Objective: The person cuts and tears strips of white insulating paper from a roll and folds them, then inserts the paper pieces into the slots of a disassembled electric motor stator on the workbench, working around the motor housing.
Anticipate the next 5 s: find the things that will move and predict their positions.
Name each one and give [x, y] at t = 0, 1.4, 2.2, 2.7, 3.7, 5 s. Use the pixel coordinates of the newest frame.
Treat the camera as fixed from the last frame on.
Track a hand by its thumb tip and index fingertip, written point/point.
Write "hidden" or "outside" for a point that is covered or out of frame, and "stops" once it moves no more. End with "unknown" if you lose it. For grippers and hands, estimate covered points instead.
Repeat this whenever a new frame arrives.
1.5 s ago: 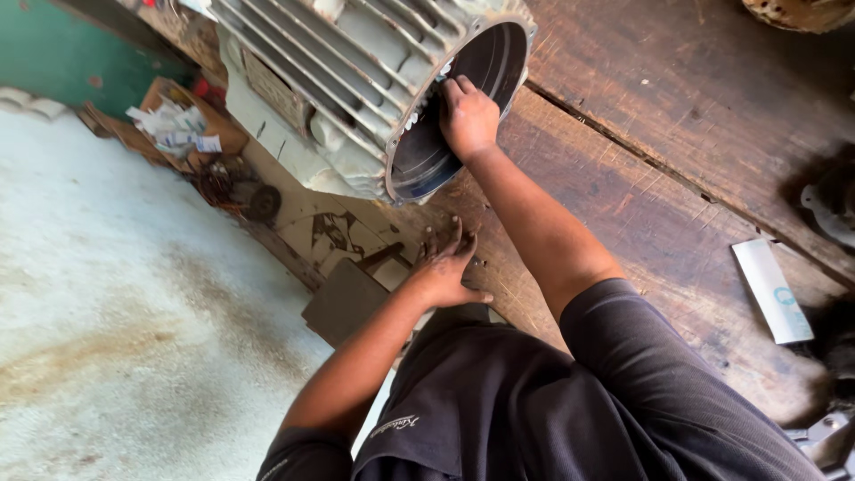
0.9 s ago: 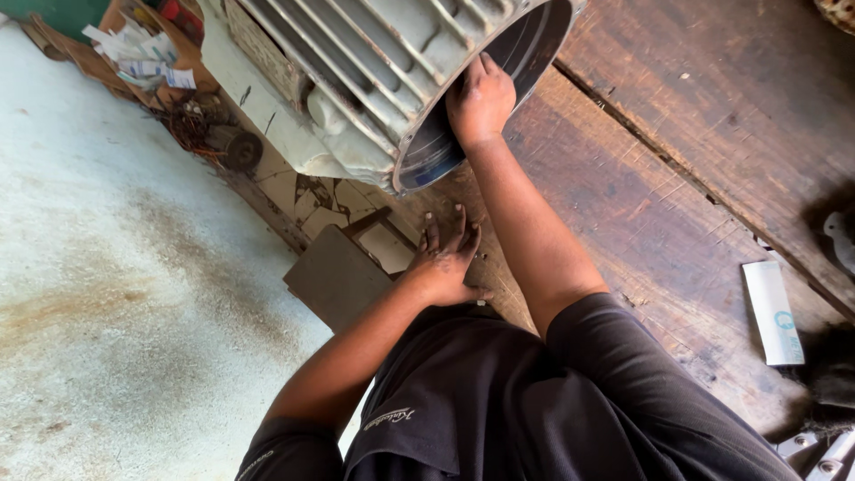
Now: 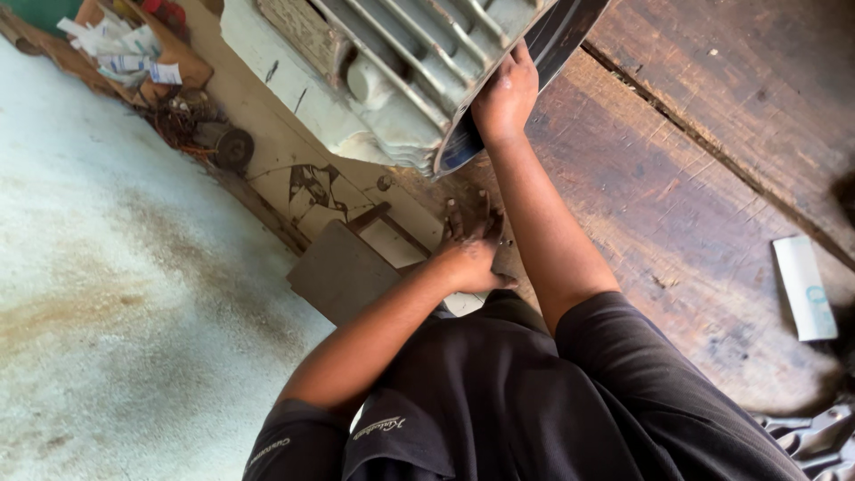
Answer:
left hand: [514, 287]/[498, 205] [500, 290]/[494, 215] [491, 281]/[485, 215] [498, 290]/[494, 216] [402, 225]/[404, 202] [485, 53]/[479, 66]
right hand: [483, 56]/[484, 23] [460, 76]/[470, 32] [448, 78]/[467, 21] [448, 89]/[471, 39] [542, 66]/[554, 51] [432, 221]/[439, 224]

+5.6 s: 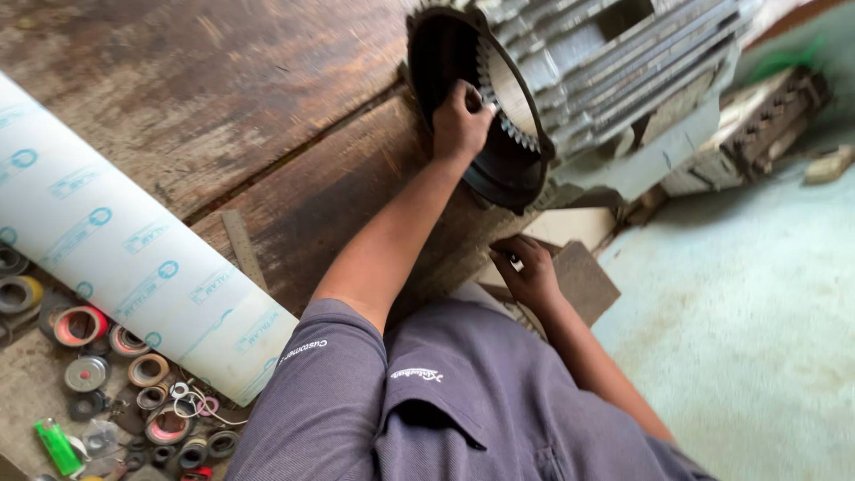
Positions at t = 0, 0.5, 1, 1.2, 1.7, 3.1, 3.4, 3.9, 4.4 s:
creased white insulating paper strip: hidden [491, 106] [486, 106] [489, 110] [487, 118] [472, 260] [466, 260] [453, 254] [446, 236]
creased white insulating paper strip: hidden hidden hidden hidden hidden [484, 100] [485, 101] [442, 136] [429, 211]
left hand: [491, 103]/[476, 98] [485, 102]/[482, 97] [482, 103]/[489, 109] [487, 109]/[493, 115] [473, 119]/[480, 132] [485, 100]/[496, 114] [482, 102]/[490, 112] [399, 154]/[408, 170] [413, 206]/[411, 214]
right hand: [494, 252]/[494, 245] [488, 265]/[488, 258] [478, 266]/[478, 259] [478, 266]/[478, 259] [473, 265]/[473, 258] [461, 280]/[467, 251] [458, 279]/[461, 248] [452, 268]/[450, 235] [447, 250]/[442, 218]

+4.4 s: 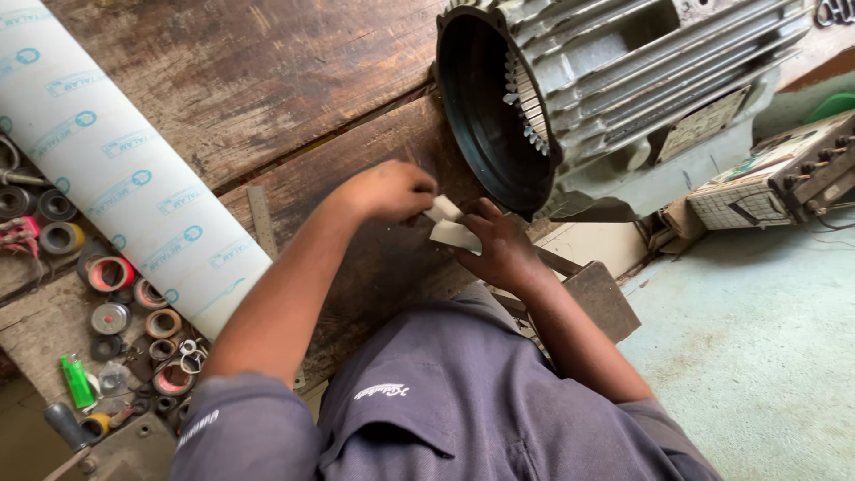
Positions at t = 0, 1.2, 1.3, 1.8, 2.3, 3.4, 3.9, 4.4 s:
creased white insulating paper strip: [456, 237] [473, 267] [474, 269] [457, 275] [377, 302] [333, 236] [334, 229] [434, 280]
creased white insulating paper strip: [442, 210] [466, 234] [468, 236] [444, 244] [344, 297] [294, 204] [318, 206] [355, 219]
creased white insulating paper strip: hidden [508, 98] [502, 100] [447, 124] [340, 237] [276, 188] [298, 190] [323, 187]
left hand: [426, 203]/[424, 212] [498, 98]/[502, 113] [487, 103]/[492, 119] [403, 125]/[410, 145] [295, 245]/[302, 252] [261, 218]/[258, 220] [277, 219]/[274, 217] [282, 238]/[294, 226]
right hand: [455, 251]/[454, 219] [471, 282]/[472, 254] [473, 282]/[472, 255] [462, 284]/[454, 259] [396, 296]/[370, 279] [349, 249]/[318, 227] [353, 238]/[337, 231] [461, 293]/[451, 272]

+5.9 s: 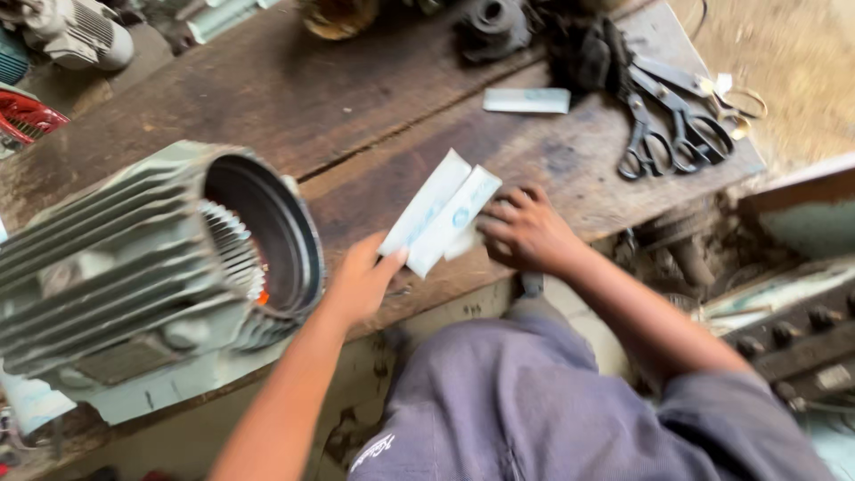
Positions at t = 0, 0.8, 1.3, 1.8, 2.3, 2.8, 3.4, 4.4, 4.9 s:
white insulating paper strip with blue logo: [526, 100] [526, 100] [526, 100] [526, 100] [511, 104] [488, 172] [388, 242] [455, 241] [444, 255]
creased white insulating paper strip: [465, 239] [504, 155] stops
creased white insulating paper strip: [454, 219] [503, 152] [497, 138] stops
creased white insulating paper strip: [425, 203] [489, 140] [484, 123] stops
black-handled scissors: [640, 131] [641, 129] [659, 157] [527, 160] [531, 169] stops
left hand: [404, 253]/[406, 247] [464, 176]/[446, 165] [526, 207]/[478, 165] [507, 209]/[465, 157] [464, 267]/[425, 242] [436, 257]/[425, 234] [394, 254]/[396, 251] [419, 280]/[417, 276] [414, 281]/[405, 280]
right hand: [490, 243]/[479, 224] [608, 151]/[635, 114] [646, 185]/[659, 153] [521, 191]/[515, 158] [537, 129]/[530, 97] [535, 187]/[524, 182] [400, 266]/[374, 235] [449, 266]/[415, 252] [451, 280]/[410, 258]

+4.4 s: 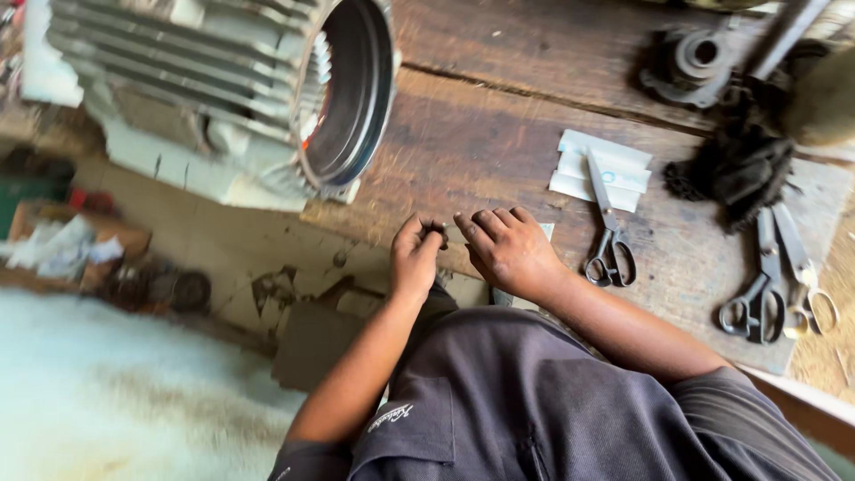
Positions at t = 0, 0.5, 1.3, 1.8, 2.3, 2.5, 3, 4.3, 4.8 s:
white insulating paper strip with blue logo: [501, 235] [484, 238] [501, 208] [470, 210] [466, 232] [469, 237] [463, 238] [482, 251] [492, 237]
left hand: [438, 232]/[440, 229] [437, 235]/[431, 229] [454, 194]/[454, 190] [434, 189]/[430, 188] [441, 203]/[439, 196] [446, 207]/[446, 200] [438, 209]/[437, 204] [442, 221]/[441, 218] [449, 193]/[451, 201]
right hand: [475, 247]/[459, 215] [469, 261]/[451, 217] [474, 231]/[470, 191] [446, 229]/[438, 194] [444, 244]/[442, 210] [445, 247]/[447, 214] [438, 249]/[437, 217] [444, 253]/[441, 225] [451, 235]/[447, 213]

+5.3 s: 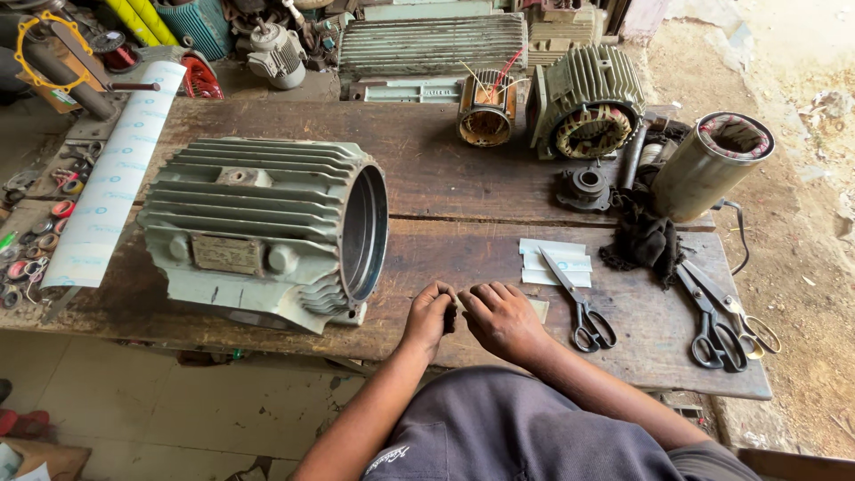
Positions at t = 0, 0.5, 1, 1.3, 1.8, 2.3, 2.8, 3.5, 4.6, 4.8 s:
white insulating paper strip with blue logo: [502, 307] [514, 323] [512, 328] [506, 317] [488, 294] [494, 319] [494, 336] [471, 366] stops
left hand: [449, 296]/[451, 298] [472, 320]/[473, 314] [473, 330]/[471, 326] [468, 322]/[466, 318] [455, 323]/[448, 320] [466, 320]/[464, 314] [458, 333]/[456, 330] [428, 370]/[426, 366] [424, 363]/[422, 360] [428, 361]/[425, 358]
right hand: [467, 319]/[462, 294] [494, 337]/[490, 304] [499, 343]/[488, 313] [496, 333]/[487, 301] [507, 293]/[503, 285] [502, 318]/[498, 311] [480, 353]/[472, 323] [442, 398]/[430, 359] [435, 391]/[430, 357] [443, 386]/[434, 354]

